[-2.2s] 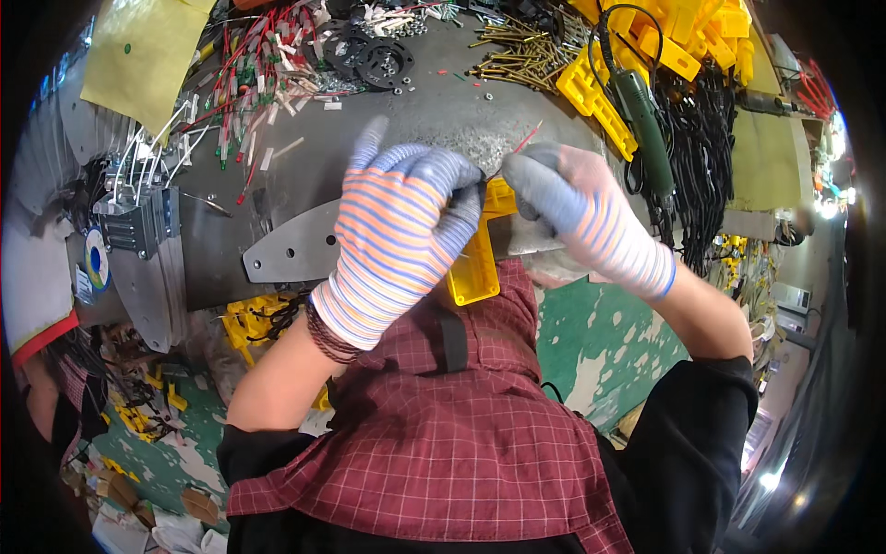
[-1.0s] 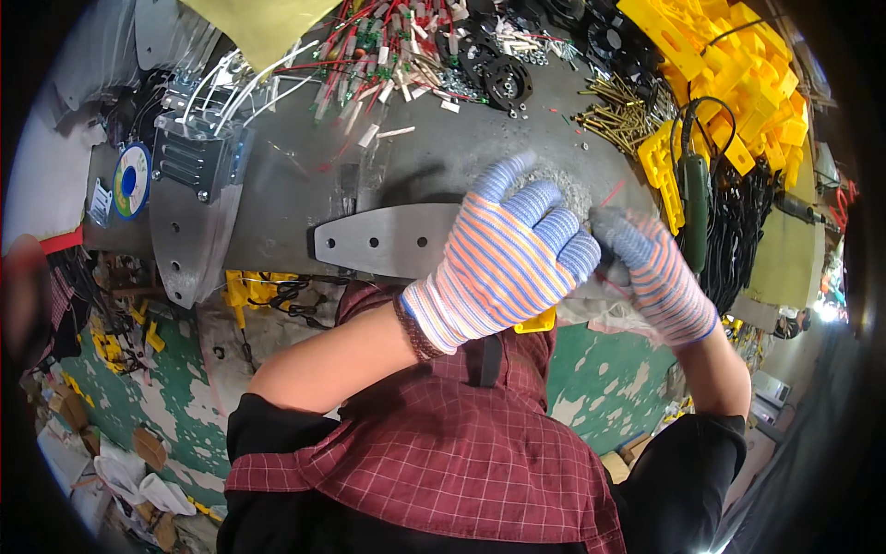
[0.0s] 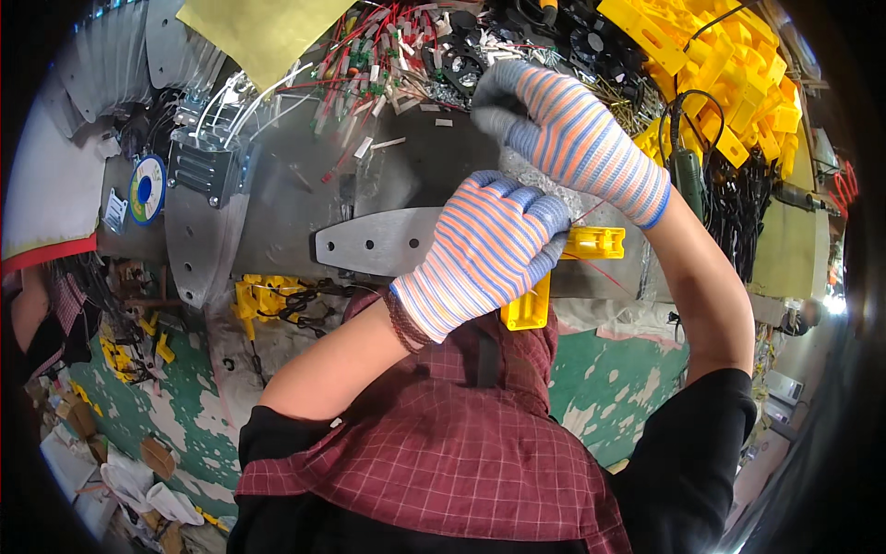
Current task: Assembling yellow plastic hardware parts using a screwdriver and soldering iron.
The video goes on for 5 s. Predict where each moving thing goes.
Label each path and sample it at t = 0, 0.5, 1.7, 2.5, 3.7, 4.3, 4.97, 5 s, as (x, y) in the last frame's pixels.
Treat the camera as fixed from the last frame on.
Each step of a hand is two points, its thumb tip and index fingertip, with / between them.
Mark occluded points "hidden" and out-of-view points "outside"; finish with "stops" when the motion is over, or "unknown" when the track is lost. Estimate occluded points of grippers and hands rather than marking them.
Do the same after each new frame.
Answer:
yellow plastic handle with grey metal heating plate: (478, 244) (488, 244) (502, 247) (499, 247) (517, 257) (494, 241) (479, 230) (488, 233)
small white insulating sleeve: hidden hidden (588, 225) (561, 225) hidden hidden hidden hidden
left hand: (550, 245)/(547, 225) (554, 247)/(555, 225) (540, 233)/(544, 218) (531, 232)/(525, 214) (507, 229)/(503, 207) (480, 293)/(477, 201) (466, 276)/(454, 184) (474, 279)/(463, 183)
right hand: (482, 123)/(481, 101) (458, 122)/(459, 101) (590, 228)/(594, 216) (571, 236)/(564, 223) (544, 237)/(556, 218) (704, 232)/(709, 237) (779, 268)/(776, 264) (791, 276)/(787, 272)

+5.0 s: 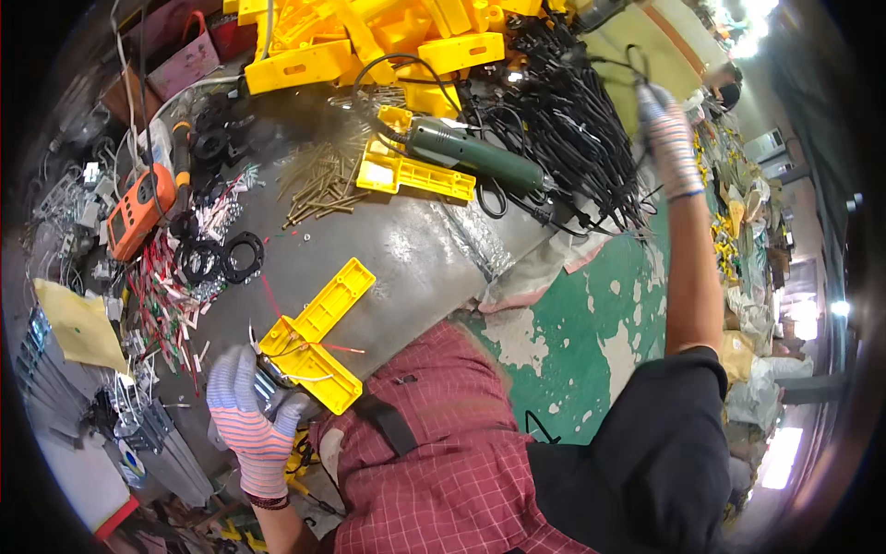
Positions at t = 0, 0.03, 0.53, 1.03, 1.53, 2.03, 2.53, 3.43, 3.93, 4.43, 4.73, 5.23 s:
black power cord: (630, 76) (634, 68) (476, 251) (443, 281) (423, 299) (412, 294) (423, 267) (416, 265) (417, 266) (424, 283) (415, 291) (433, 287)
small white insulating sleeve: hidden hidden hidden hidden hidden hidden (210, 338) (302, 377) (304, 377) (329, 379) (345, 381) (374, 352)
left hand: (305, 399)/(242, 354) (307, 400)/(241, 353) (274, 432)/(286, 367) (401, 392)/(402, 378) (278, 367)/(301, 347) (316, 384)/(311, 380) (210, 349)/(200, 342) (306, 388)/(283, 382) (309, 391)/(290, 387) (354, 396)/(350, 380) (325, 410)/(317, 379) (277, 422)/(268, 415)
right hand: (632, 94)/(628, 92) (651, 86)/(645, 87) (508, 163)/(403, 173) (366, 385)/(356, 363) (356, 363)/(345, 382) (360, 384)/(361, 369) (376, 323)/(376, 311) (362, 361)/(377, 354) (361, 356)/(374, 348) (367, 367)/(353, 350) (373, 380)/(358, 349) (381, 371)/(376, 361)

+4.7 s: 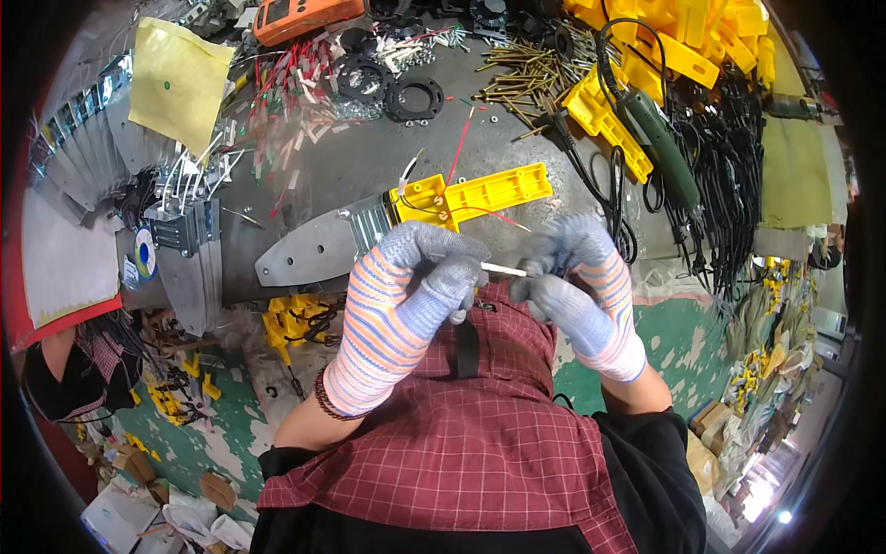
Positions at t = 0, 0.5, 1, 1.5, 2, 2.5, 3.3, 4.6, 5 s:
black power cord: (617, 222) (612, 230) (609, 229) (601, 224) (605, 227) (593, 232) stops
small white insulating sleeve: (501, 269) (530, 258) hidden hidden hidden hidden hidden hidden hidden
left hand: (469, 288)/(466, 253) (391, 277)/(380, 264) (334, 292)/(331, 300) (429, 252)/(434, 230) (432, 235)/(427, 218) (419, 232)/(422, 221) (441, 244)/(438, 232) (436, 234)/(430, 225) (439, 237)/(435, 221)
right hand: (527, 284)/(529, 244) (526, 280)/(525, 267) (447, 275)/(451, 257) (482, 239)/(486, 224) (458, 179)/(460, 168) (446, 261)/(452, 258) (495, 223)/(500, 220) (465, 238)/(463, 224) (456, 236)/(460, 225)

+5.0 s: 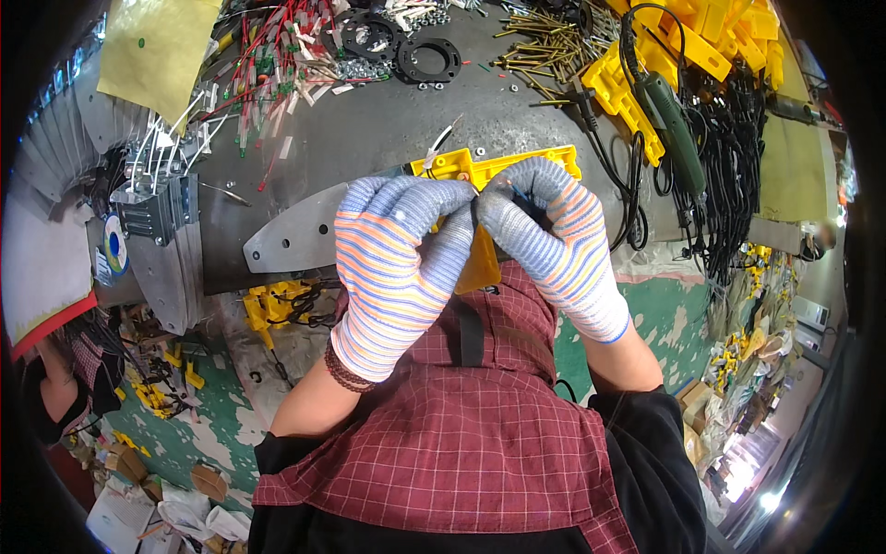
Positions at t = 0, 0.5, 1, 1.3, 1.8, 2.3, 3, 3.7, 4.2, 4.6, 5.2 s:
yellow plastic handle with grey metal heating plate: (404, 198) (404, 200) (403, 201) (405, 202) (404, 200) (405, 201) (428, 206) (413, 198) (411, 201) stops
black power cord: (631, 216) (633, 217) (632, 213) (634, 217) (632, 213) (635, 221) (648, 220) (644, 208) (648, 209) (654, 216) (654, 221)
left hand: (464, 215)/(461, 198) (455, 219)/(455, 201) (456, 217)/(461, 199) (451, 224)/(460, 208) (464, 224)/(468, 211) (456, 228)/(461, 218) (509, 197)/(522, 173) (487, 145)/(485, 143) (489, 153)/(485, 148) (489, 171)/(491, 152) (506, 171)/(498, 161)
right hand: (487, 216)/(487, 202) (499, 229)/(498, 195) (508, 229)/(509, 196) (498, 229)/(499, 195) (494, 239)/(497, 236) (491, 241)/(485, 209) (572, 258)/(596, 244) (501, 191)/(508, 177) (528, 179)/(531, 155) (544, 165)/(529, 136) (551, 163)/(547, 136)

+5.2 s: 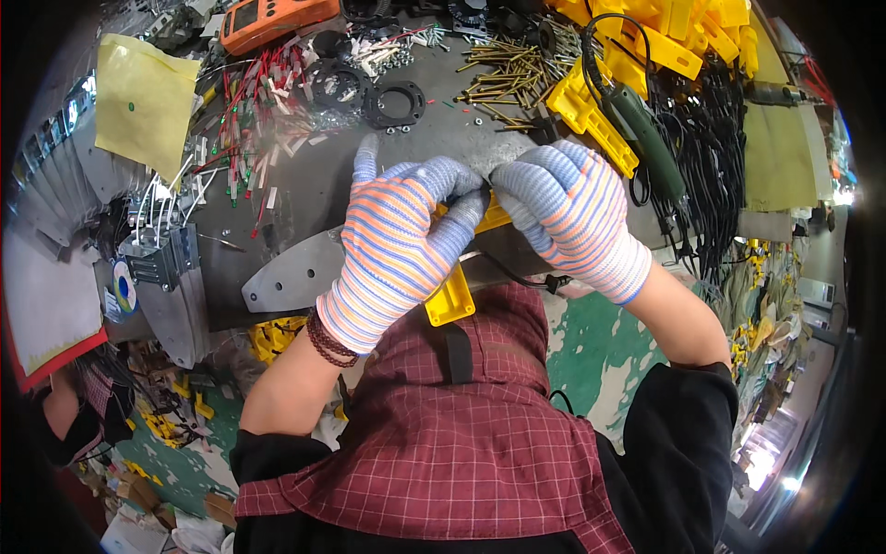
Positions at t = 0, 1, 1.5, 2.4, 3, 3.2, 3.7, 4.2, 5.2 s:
black power cord: (620, 238) (551, 283) (548, 282) (541, 245) (565, 243) (577, 265) (583, 267) stops
small white insulating sleeve: hidden hidden hidden hidden (383, 103) (539, 179) (522, 194) (512, 200) (494, 203)
left hand: (472, 205)/(464, 197) (471, 203)/(467, 190) (471, 204)/(472, 187) (492, 213)/(496, 179) (487, 217)/(479, 198) (484, 210)/(481, 200) (475, 213)/(475, 205) (482, 216)/(478, 192) (475, 221)/(468, 217)
right hand: (513, 194)/(506, 169) (515, 197)/(511, 175) (508, 181)/(515, 167) (285, 197)/(264, 188) (399, 122)/(402, 104) (552, 187)/(548, 177) (534, 203)/(535, 190) (526, 203)/(523, 193) (524, 206)/(524, 190)

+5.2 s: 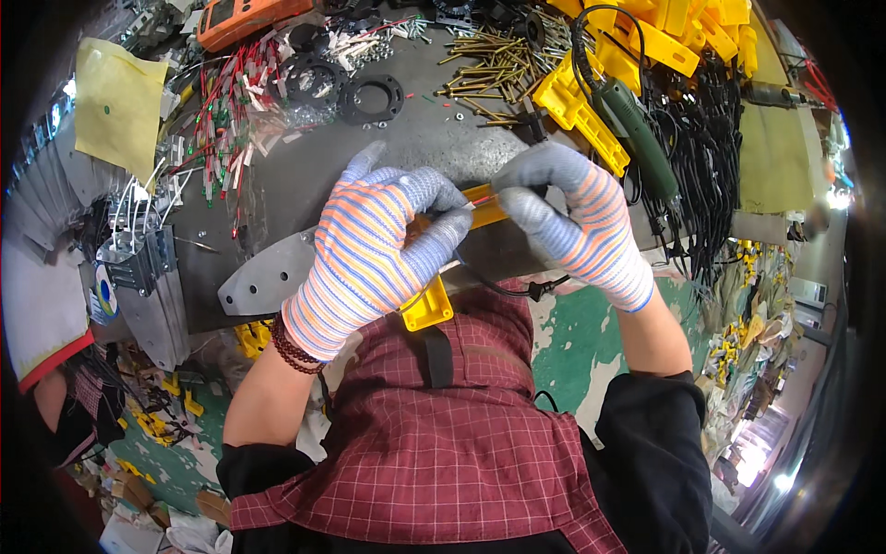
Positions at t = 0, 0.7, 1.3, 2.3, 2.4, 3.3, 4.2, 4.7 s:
yellow plastic handle with grey metal heating plate: (360, 255) (362, 254) (354, 261) (340, 267) stops
black power cord: (565, 280) (627, 222) (632, 224) (559, 275) stops
small white insulating sleeve: hidden (465, 246) (472, 210) hidden hidden hidden hidden hidden
silver solder wire: hidden hidden hidden hidden (258, 369) (200, 386) (302, 432) (355, 354)
left hand: (453, 222)/(446, 218) (446, 217)/(438, 201) (397, 219)/(402, 197) (240, 354)/(235, 345) (221, 402)/(214, 393) (141, 284)/(128, 251) (198, 443)/(160, 429) (316, 382)/(310, 371)
right hand: (504, 207)/(506, 189) (532, 252)/(532, 231) (528, 237)/(537, 202) (365, 430)/(346, 418) (350, 437)/(326, 424) (278, 480)/(257, 466) (369, 419)/(361, 409) (432, 293)/(426, 267)

